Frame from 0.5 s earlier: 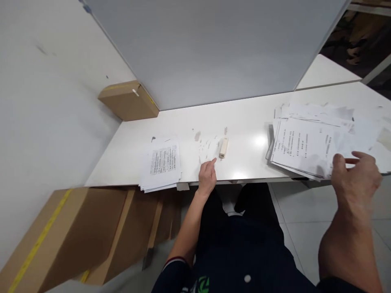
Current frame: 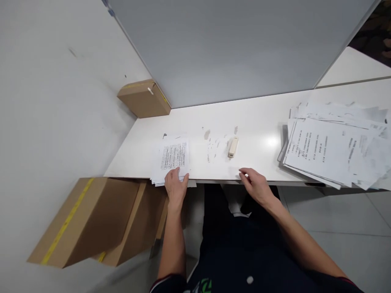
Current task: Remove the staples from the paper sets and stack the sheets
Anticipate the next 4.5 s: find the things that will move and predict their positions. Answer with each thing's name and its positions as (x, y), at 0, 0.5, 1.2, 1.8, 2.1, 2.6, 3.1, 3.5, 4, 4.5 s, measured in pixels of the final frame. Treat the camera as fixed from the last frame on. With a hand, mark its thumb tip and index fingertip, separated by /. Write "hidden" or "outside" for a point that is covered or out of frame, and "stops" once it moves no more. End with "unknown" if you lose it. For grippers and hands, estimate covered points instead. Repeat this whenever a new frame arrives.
white sheet with dense dark text: (173, 157) (173, 158) (211, 161) (185, 163) (205, 158) (230, 172) (227, 156) (232, 154) (236, 166) (235, 164)
white sheet with lighter printed text: hidden hidden (209, 162) (222, 168) (227, 167) hidden hidden hidden hidden hidden
left hand: (185, 174)/(178, 168) (170, 171)/(173, 172) (220, 183)/(218, 186) (164, 180)/(166, 184) (220, 184)/(222, 184) (224, 183)/(221, 177) (207, 161)/(207, 160) (214, 162)/(215, 161) (215, 167)/(199, 153) (218, 169)/(221, 165)
right hand: (242, 175)/(239, 171) (238, 174)/(235, 173) (228, 171)/(221, 173) (235, 181)/(229, 178) (240, 181)/(232, 180) (241, 181)/(236, 178) (248, 166)/(244, 164) (247, 166)/(244, 160) (271, 160)/(259, 162) (270, 167)/(257, 168)

